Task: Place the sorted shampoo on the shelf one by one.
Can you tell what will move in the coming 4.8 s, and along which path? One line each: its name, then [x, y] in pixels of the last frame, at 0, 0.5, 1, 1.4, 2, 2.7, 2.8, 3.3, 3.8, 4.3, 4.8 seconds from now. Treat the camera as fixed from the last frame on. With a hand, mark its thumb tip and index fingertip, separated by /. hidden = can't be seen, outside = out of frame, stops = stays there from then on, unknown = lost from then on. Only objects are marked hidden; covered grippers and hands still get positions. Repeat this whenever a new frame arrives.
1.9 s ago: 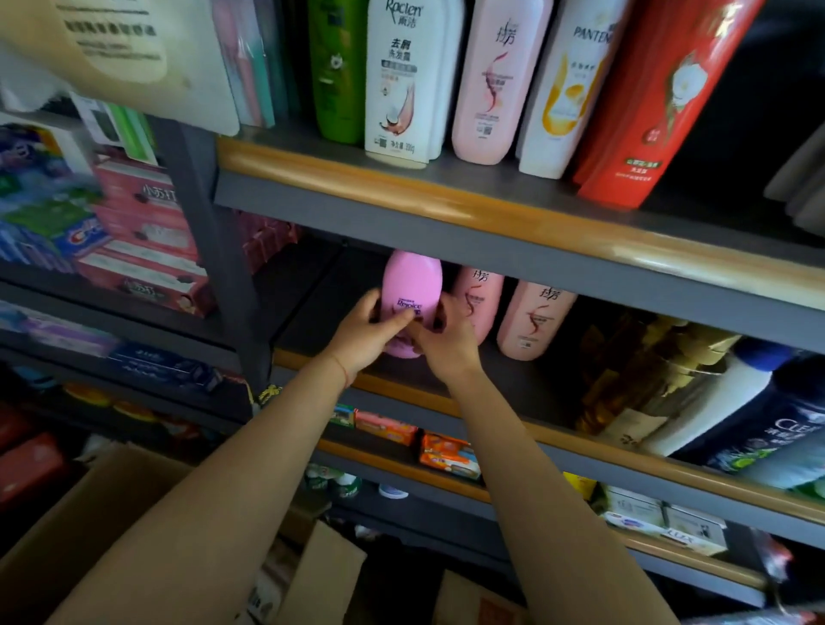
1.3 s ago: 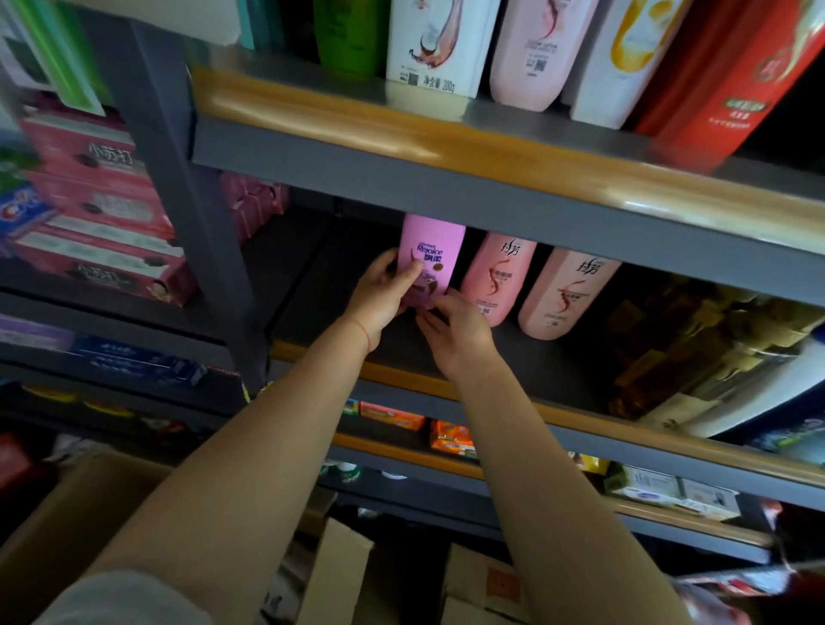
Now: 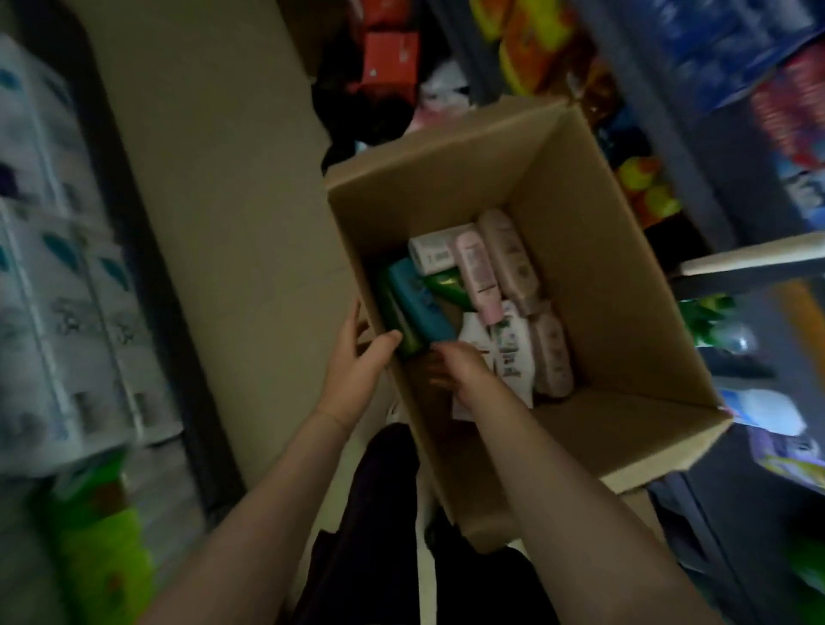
teal Rejoice shampoo bottle: [419, 303] [396, 295] [409, 291] [502, 378] hidden hidden hidden hidden hidden hidden hidden
left hand: [404, 327]/[364, 299] [392, 331]/[365, 302] [396, 328]/[363, 302] [431, 381]/[385, 328] unknown
right hand: [433, 347]/[432, 349] [394, 342]/[412, 325] [439, 308]/[440, 319] [502, 337]/[520, 329] unknown

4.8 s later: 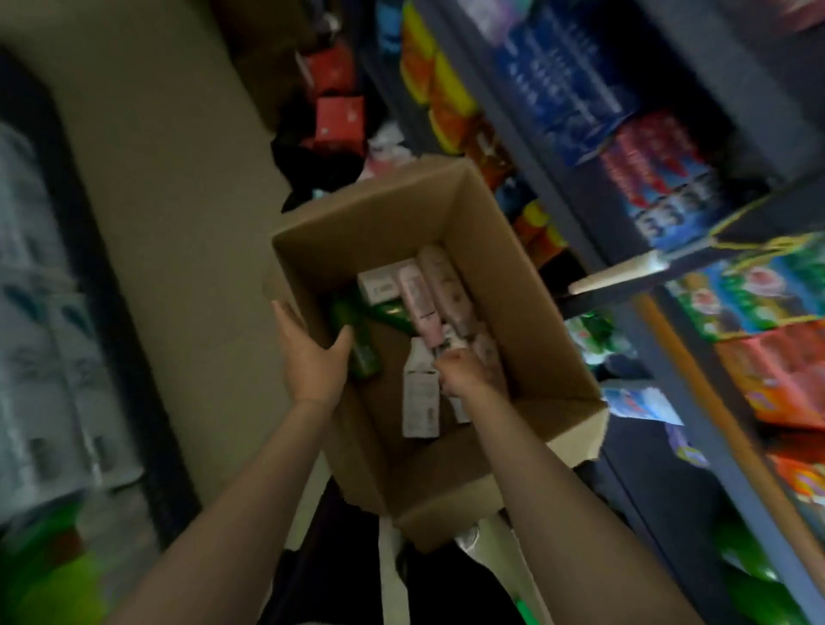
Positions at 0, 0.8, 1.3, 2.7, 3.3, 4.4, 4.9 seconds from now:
white Rocien bottle with coconut picture: [420, 390] [401, 390] [423, 320] hidden outside outside outside
left hand: [353, 324]/[286, 299] [340, 330]/[302, 312] [416, 298]/[378, 271] unknown
right hand: [434, 362]/[432, 364] [384, 391]/[401, 397] [424, 323]/[422, 299] outside outside outside [445, 339]/[455, 347]

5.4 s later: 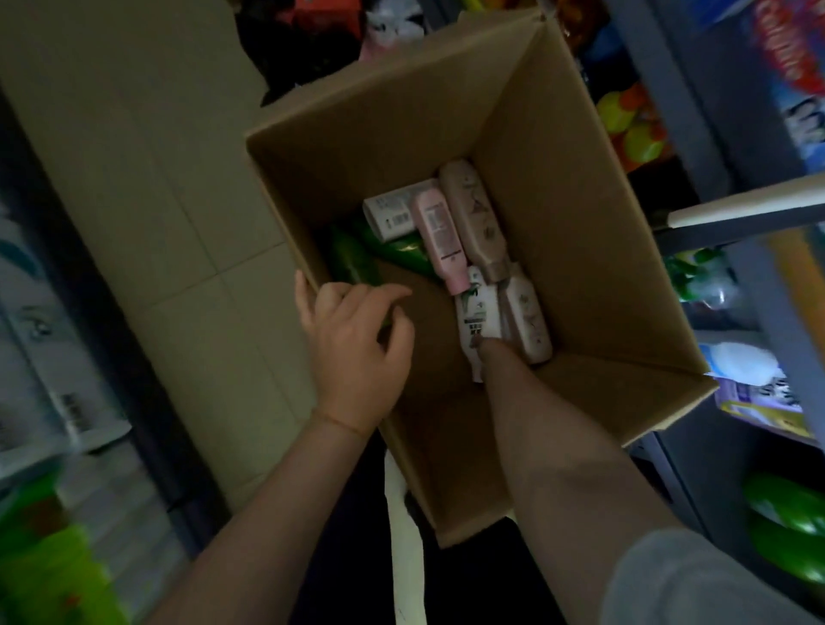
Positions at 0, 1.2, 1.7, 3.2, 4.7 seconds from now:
light pink shampoo bottle: [441, 238] hidden hidden hidden [418, 278]

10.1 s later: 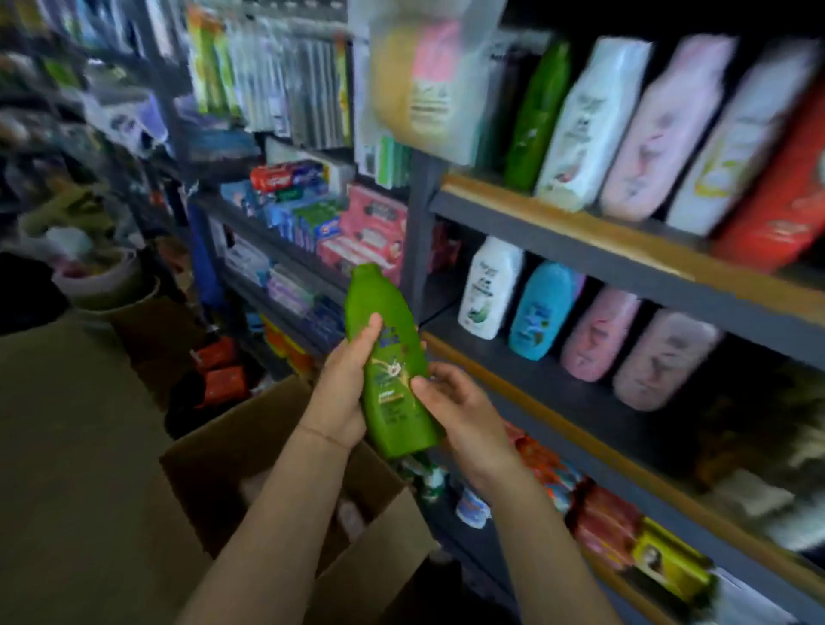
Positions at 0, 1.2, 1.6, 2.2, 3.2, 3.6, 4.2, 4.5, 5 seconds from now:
green Rejoice shampoo bottle: [389, 363] [541, 307] [533, 306] [539, 305] hidden hidden hidden hidden [537, 312]
beige shampoo bottle: [302, 508] [302, 508] [302, 508] [302, 508] [302, 508] [302, 508] [288, 516] [251, 438] [387, 307]
left hand: [380, 319]/[407, 328] [518, 327]/[523, 305] [521, 317]/[518, 306] [529, 312]/[523, 309] [232, 482]/[228, 472] [226, 500]/[228, 487] [226, 499]/[227, 486] [250, 471]/[239, 461] [383, 314]/[380, 298]
right hand: [409, 381]/[411, 372] [510, 342]/[540, 316] [511, 338]/[542, 327] [521, 335]/[555, 337] [307, 489]/[304, 495] [327, 523]/[348, 538] [303, 541]/[322, 541] [276, 450]/[281, 456] [404, 319]/[391, 317]

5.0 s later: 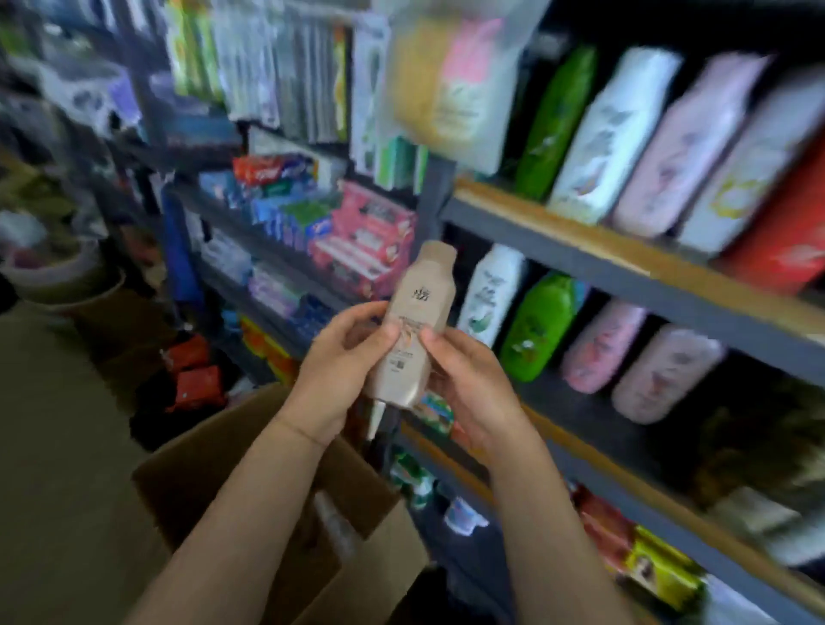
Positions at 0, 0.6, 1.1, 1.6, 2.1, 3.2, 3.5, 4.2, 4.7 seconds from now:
beige shampoo bottle: [412, 326] [809, 172] [685, 158] [678, 155] [681, 164] stops
slim pearl-white shampoo bottle: [312, 493] [312, 493] [312, 493] [312, 493] [312, 493] [330, 527] [316, 546] [313, 459] [613, 448]
left hand: [398, 328]/[393, 311] [644, 231]/[649, 196] [614, 229]/[628, 211] [615, 230]/[630, 209] [408, 331]/[415, 320] [231, 500]/[227, 517] [233, 501]/[227, 518] [322, 432]/[331, 442] [635, 498]/[609, 445]
right hand: [421, 334]/[405, 331] [752, 219]/[793, 175] [661, 198]/[688, 193] [659, 191]/[696, 191] [467, 287]/[469, 310] [321, 543]/[351, 531] [298, 550]/[320, 558] [355, 443]/[347, 454] [554, 492]/[571, 445]

